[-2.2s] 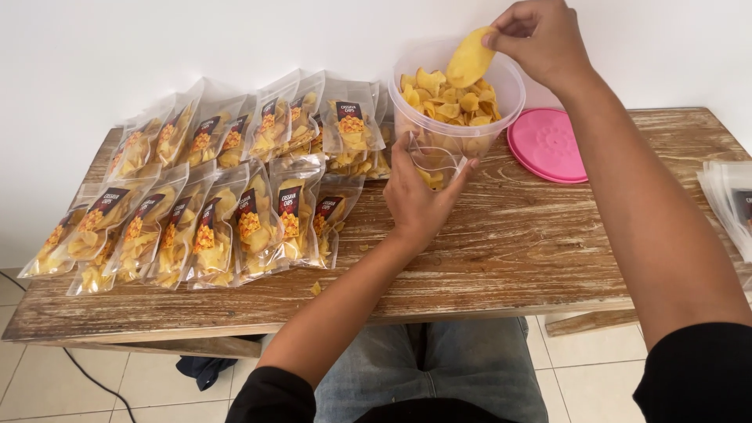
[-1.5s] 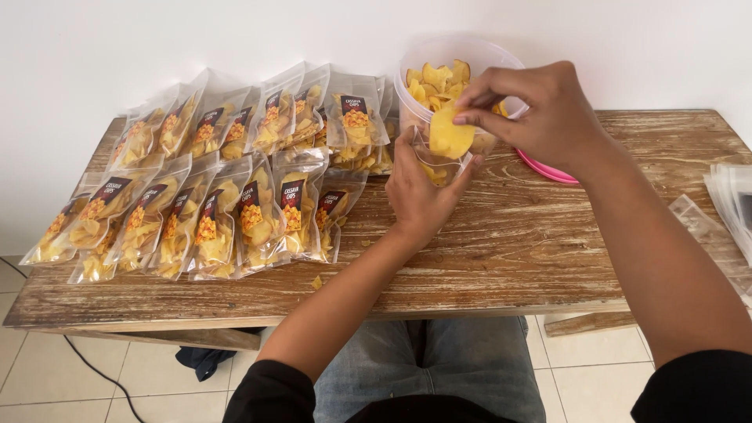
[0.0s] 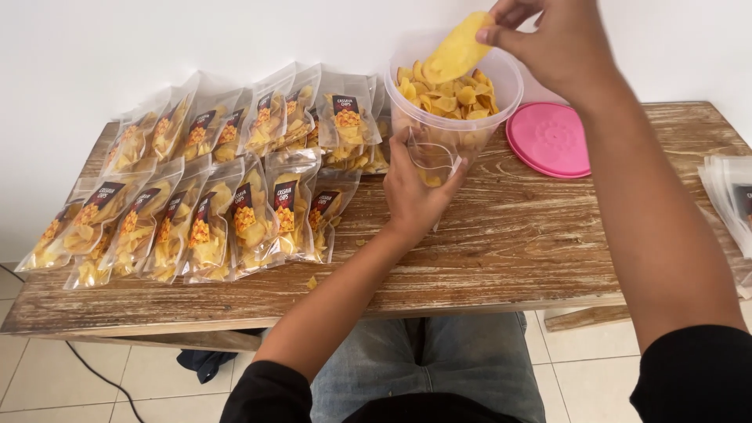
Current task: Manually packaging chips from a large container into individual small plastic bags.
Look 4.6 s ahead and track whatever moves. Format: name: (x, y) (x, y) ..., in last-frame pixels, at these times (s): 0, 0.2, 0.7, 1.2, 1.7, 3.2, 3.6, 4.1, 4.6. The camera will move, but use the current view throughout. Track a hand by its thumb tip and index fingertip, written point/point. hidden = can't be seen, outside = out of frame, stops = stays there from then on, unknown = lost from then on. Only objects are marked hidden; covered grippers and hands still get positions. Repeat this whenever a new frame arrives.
labelled cassava chips bag: (431, 168) (431, 168) (434, 168) (435, 167) (437, 167) (443, 170) (442, 171) (444, 174) (449, 178)
large oval yellow chip: (457, 49) (444, 77) (439, 83) stops
small yellow chip: hidden hidden hidden hidden (496, 58) (441, 163) (440, 168) (442, 172) (446, 175)
left hand: (467, 164)/(411, 132) (467, 165)/(408, 130) (467, 163)/(411, 130) (468, 162)/(413, 132) (465, 162)/(412, 126) (481, 171)/(426, 136) (474, 173)/(421, 140) (481, 172)/(424, 139) (484, 178)/(430, 144)
right hand: (479, 36)/(491, 24) (462, 73)/(472, 68) (446, 118)/(453, 47) (446, 113)/(455, 42) (509, 62)/(505, 36) (445, 150)/(438, 150) (457, 160)/(448, 168) (445, 165)/(452, 161) (469, 173)/(464, 176)

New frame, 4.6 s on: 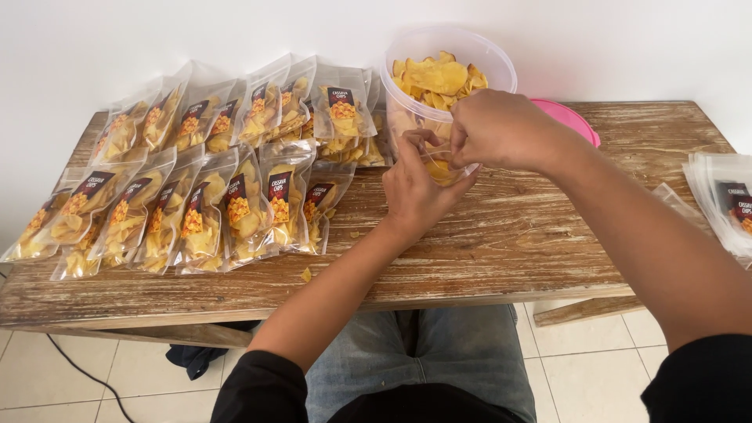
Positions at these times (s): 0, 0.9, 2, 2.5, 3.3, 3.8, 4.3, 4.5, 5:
labelled cassava chips bag: (443, 170) (440, 165) (439, 181) (438, 173) (455, 175) (447, 179) (446, 187) stops
left hand: (477, 171)/(425, 137) (468, 164)/(415, 137) (448, 134)/(458, 127) (429, 134)/(437, 125) (454, 144)/(442, 133) (452, 145)/(443, 134) (444, 139)/(443, 135) (447, 139)/(446, 136) (447, 149)/(443, 142)
right hand: (463, 165)/(458, 168) (463, 168)/(441, 141) (472, 160)/(466, 139) (463, 158)/(475, 100) (479, 129)/(480, 132) (459, 145)/(460, 144) (465, 151)/(464, 146) (462, 145)/(459, 145) (455, 149)/(455, 145)

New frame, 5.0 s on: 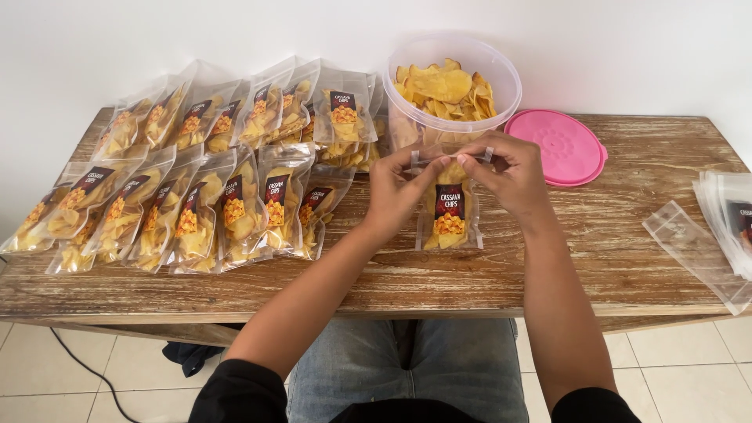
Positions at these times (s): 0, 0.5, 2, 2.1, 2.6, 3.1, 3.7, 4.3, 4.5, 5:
labelled cassava chips bag: (450, 200) (451, 193) (439, 209) (439, 207) (441, 207) (403, 176) (231, 99) (231, 120) (219, 104) (219, 104)
left hand: (449, 159)/(445, 151) (430, 148)/(432, 152) (458, 165)/(448, 158) (453, 166)/(446, 159) (449, 160)/(447, 160) (369, 113)/(369, 120) (214, 49)/(213, 59) (229, 64)/(218, 67) (270, 30)/(278, 20) (470, 202)/(480, 203)
right hand: (457, 159)/(457, 154) (471, 144)/(474, 141) (458, 160)/(464, 181) (460, 158)/(471, 183) (464, 159)/(479, 186) (484, 144)/(469, 147) (497, 141)/(479, 139) (480, 150)/(470, 144) (478, 154)/(469, 148) (622, 185)/(624, 170)

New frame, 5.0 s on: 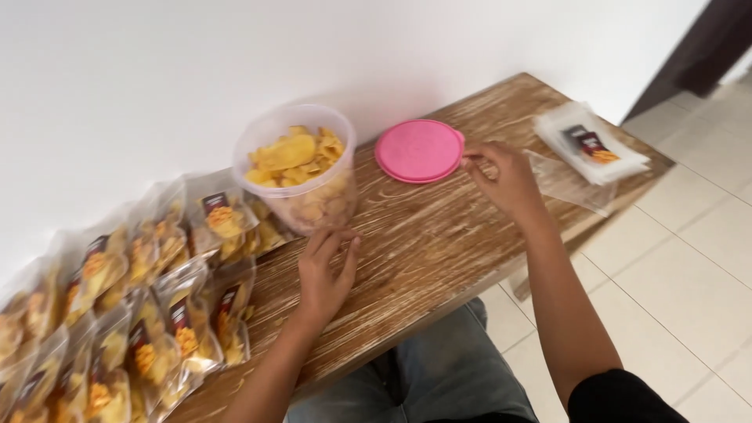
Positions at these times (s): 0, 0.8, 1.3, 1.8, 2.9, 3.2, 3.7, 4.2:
plain clear plastic bag: (566, 184) (566, 185) (429, 245) (324, 252) (312, 271) (317, 272) (320, 272) (305, 269)
left hand: (354, 239)/(361, 237) (362, 251)/(366, 250) (352, 245)/(346, 226) (301, 227)/(296, 220) (307, 225)/(286, 222) (321, 224)/(326, 242) (327, 233)/(336, 242) (334, 242)/(344, 255)
right hand: (467, 164)/(461, 153) (517, 176)/(523, 184) (381, 244)/(381, 241) (333, 204)/(327, 205) (324, 225)/(321, 219) (330, 233)/(324, 225) (335, 237)/(334, 232) (337, 246)/(328, 226)

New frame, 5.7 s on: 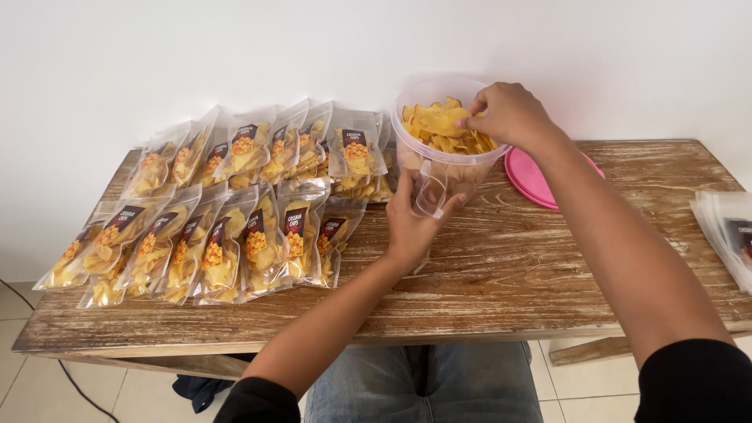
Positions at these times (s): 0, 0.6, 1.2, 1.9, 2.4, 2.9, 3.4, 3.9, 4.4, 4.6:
plain clear plastic bag: (428, 206) (429, 203) (427, 204) (429, 199) (433, 187) (433, 194) (431, 195) (424, 198) (429, 208) (431, 208)
large oval yellow chip: (443, 120) (464, 163) (431, 201) (426, 202) hidden hidden hidden hidden hidden hidden
curled yellow chip: hidden hidden hidden hidden (454, 129) (460, 129) (469, 101) (458, 166) (455, 192) (445, 194)
left hand: (463, 199)/(434, 175) (460, 203)/(425, 186) (463, 210)/(418, 181) (462, 186)/(434, 174) (480, 192)/(427, 143) (472, 195)/(432, 162) (477, 197)/(426, 168) (475, 194)/(420, 166) (476, 208)/(436, 172) (476, 209)/(434, 170)
right hand: (458, 126)/(472, 124) (477, 150)/(485, 141) (445, 200)/(444, 193) (458, 174)/(458, 168) (451, 143)/(448, 118) (468, 141)/(455, 126) (481, 106)/(475, 89) (466, 166)/(458, 148) (460, 196)/(459, 184) (449, 194)/(434, 168)

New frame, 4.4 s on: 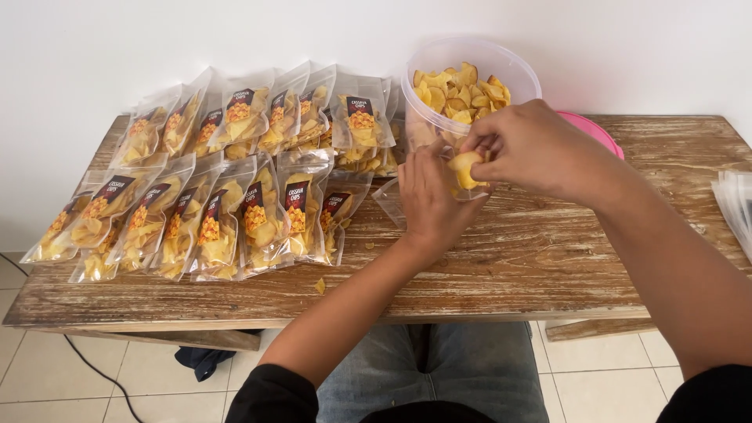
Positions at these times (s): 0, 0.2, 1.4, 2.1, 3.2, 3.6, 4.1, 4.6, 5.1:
plain clear plastic bag: (437, 186) (439, 186) (446, 173) (450, 177) (446, 186) (440, 186) (460, 181) (459, 181) (458, 190)
folded wavy yellow chip: hidden hidden (456, 75) (483, 145) (458, 177) (451, 175) (476, 153) (469, 172) (466, 184)
left hand: (488, 187)/(447, 147) (487, 188)/(445, 145) (491, 176)/(447, 150) (502, 186)/(442, 150) (489, 191)/(453, 157) (488, 183)/(448, 153) (508, 200)/(441, 125) (492, 189)/(447, 149) (494, 191)/(447, 166)
right hand: (472, 174)/(471, 160) (462, 171)/(445, 142) (444, 95)/(448, 76) (486, 157)/(500, 137) (466, 189)/(471, 179) (459, 185)/(455, 181) (492, 157)/(497, 141) (492, 182)/(480, 164) (487, 191)/(480, 182)

